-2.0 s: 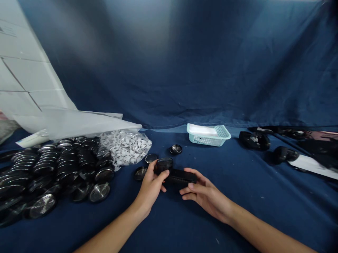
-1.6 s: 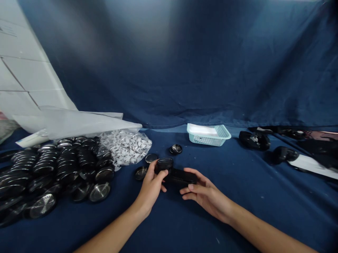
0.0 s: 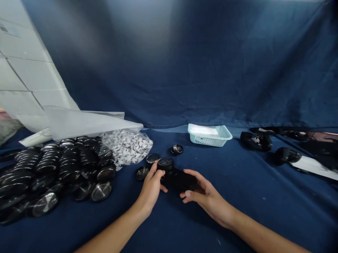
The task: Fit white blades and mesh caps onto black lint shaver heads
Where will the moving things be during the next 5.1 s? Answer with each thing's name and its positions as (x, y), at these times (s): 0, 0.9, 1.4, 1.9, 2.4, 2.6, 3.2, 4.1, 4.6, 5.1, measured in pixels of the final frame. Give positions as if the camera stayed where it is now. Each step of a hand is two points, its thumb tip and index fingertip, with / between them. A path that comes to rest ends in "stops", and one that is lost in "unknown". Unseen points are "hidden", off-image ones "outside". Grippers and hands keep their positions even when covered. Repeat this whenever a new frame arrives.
black lint shaver with mesh cap: (176, 176) (177, 176) (179, 174) (179, 176) (180, 174) (180, 173) (178, 183) (179, 186) (176, 187) (179, 180)
left hand: (164, 171)/(163, 160) (165, 171)/(162, 160) (168, 171)/(168, 164) (172, 176)/(169, 165) (173, 172)/(168, 163) (172, 167)/(168, 160) (167, 164)/(172, 166) (183, 177)/(183, 178) (178, 174)/(178, 183) (182, 175)/(180, 173)
right hand: (187, 195)/(185, 172) (186, 194)/(186, 172) (190, 187)/(193, 168) (187, 195)/(190, 171) (191, 185)/(193, 170) (197, 178)/(194, 174) (188, 200)/(184, 186) (193, 179)/(191, 170) (191, 184)/(188, 179) (194, 175)/(189, 167)

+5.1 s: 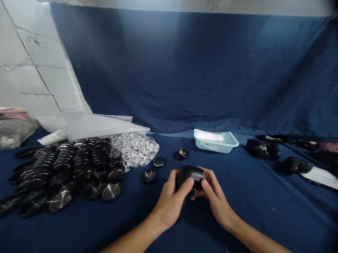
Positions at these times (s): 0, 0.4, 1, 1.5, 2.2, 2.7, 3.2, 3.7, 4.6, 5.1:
black lint shaver with mesh cap: (187, 183) (192, 184) (192, 188) (191, 187) (191, 187) (190, 186) (190, 188) (190, 182) (190, 188) (179, 174)
left hand: (191, 179)/(188, 177) (197, 196)/(187, 169) (199, 196)/(189, 176) (198, 196)/(187, 174) (198, 195)/(187, 175) (199, 193)/(189, 177) (197, 196)/(187, 175) (196, 186)/(188, 176) (193, 203)/(186, 173) (182, 177)/(178, 166)
right hand: (202, 179)/(197, 172) (205, 165)/(197, 178) (204, 170)/(194, 178) (203, 169)/(193, 177) (200, 171)/(193, 175) (202, 169)/(196, 175) (195, 169)/(192, 177) (200, 167)/(194, 174) (194, 170)/(192, 180) (197, 160)/(187, 180)

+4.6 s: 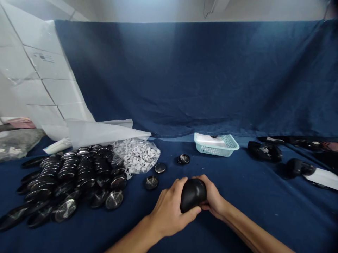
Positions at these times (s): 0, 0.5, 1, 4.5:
black lint shaver with mesh cap: (192, 195) (181, 182) (147, 221) hidden
left hand: (196, 211)/(187, 180) (183, 185)/(180, 173) (143, 196)/(162, 223) (166, 176)/(164, 171)
right hand: (196, 177)/(194, 186) (198, 167)/(189, 187) (155, 226)/(154, 174) (228, 153)/(222, 165)

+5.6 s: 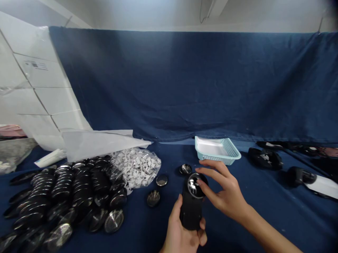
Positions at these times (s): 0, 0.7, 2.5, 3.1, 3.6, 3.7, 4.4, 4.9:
black lint shaver with open head: (193, 202) (192, 201) (177, 195) stops
white shaver blade: hidden hidden hidden (195, 196) (195, 196) (200, 211) (197, 215) (197, 214)
left hand: (182, 194)/(203, 199) (182, 194)/(195, 199) (166, 189)/(184, 189) (169, 189)/(186, 190) (168, 189)/(180, 187) stops
right hand: (203, 182)/(196, 173) (200, 184)/(196, 185) (156, 163)/(156, 157) (198, 193)/(198, 194) (197, 197)/(195, 197) (198, 207)/(196, 205) (200, 204)/(199, 207) (204, 216)/(202, 219)

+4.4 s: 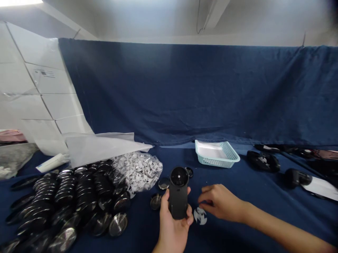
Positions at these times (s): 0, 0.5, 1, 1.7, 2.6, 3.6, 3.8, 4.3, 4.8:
white shaver blade: (200, 216) (200, 216) (200, 216) (208, 210) (201, 213) stops
right hand: (202, 205)/(201, 208) (206, 217)/(204, 220) (206, 224)/(195, 201) (215, 215)/(203, 208) (204, 209)/(204, 214) stops

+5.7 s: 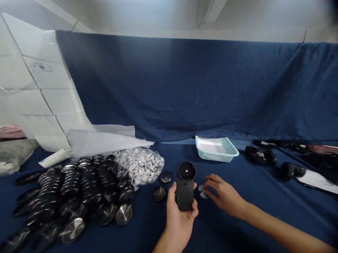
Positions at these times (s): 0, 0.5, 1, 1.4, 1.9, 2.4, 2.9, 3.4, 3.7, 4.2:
white shaver blade: (204, 191) (209, 195) (217, 199) (219, 200) (215, 185) (213, 189) (212, 194) (211, 170) (218, 167) (211, 165)
right hand: (208, 190)/(205, 191) (215, 198)/(203, 188) (223, 207)/(215, 202) (220, 206)/(212, 197) (216, 192)/(210, 186) (214, 197)/(209, 192) (210, 203)/(207, 193) (209, 180)/(206, 165) (229, 167)/(216, 160) (218, 157)/(209, 157)

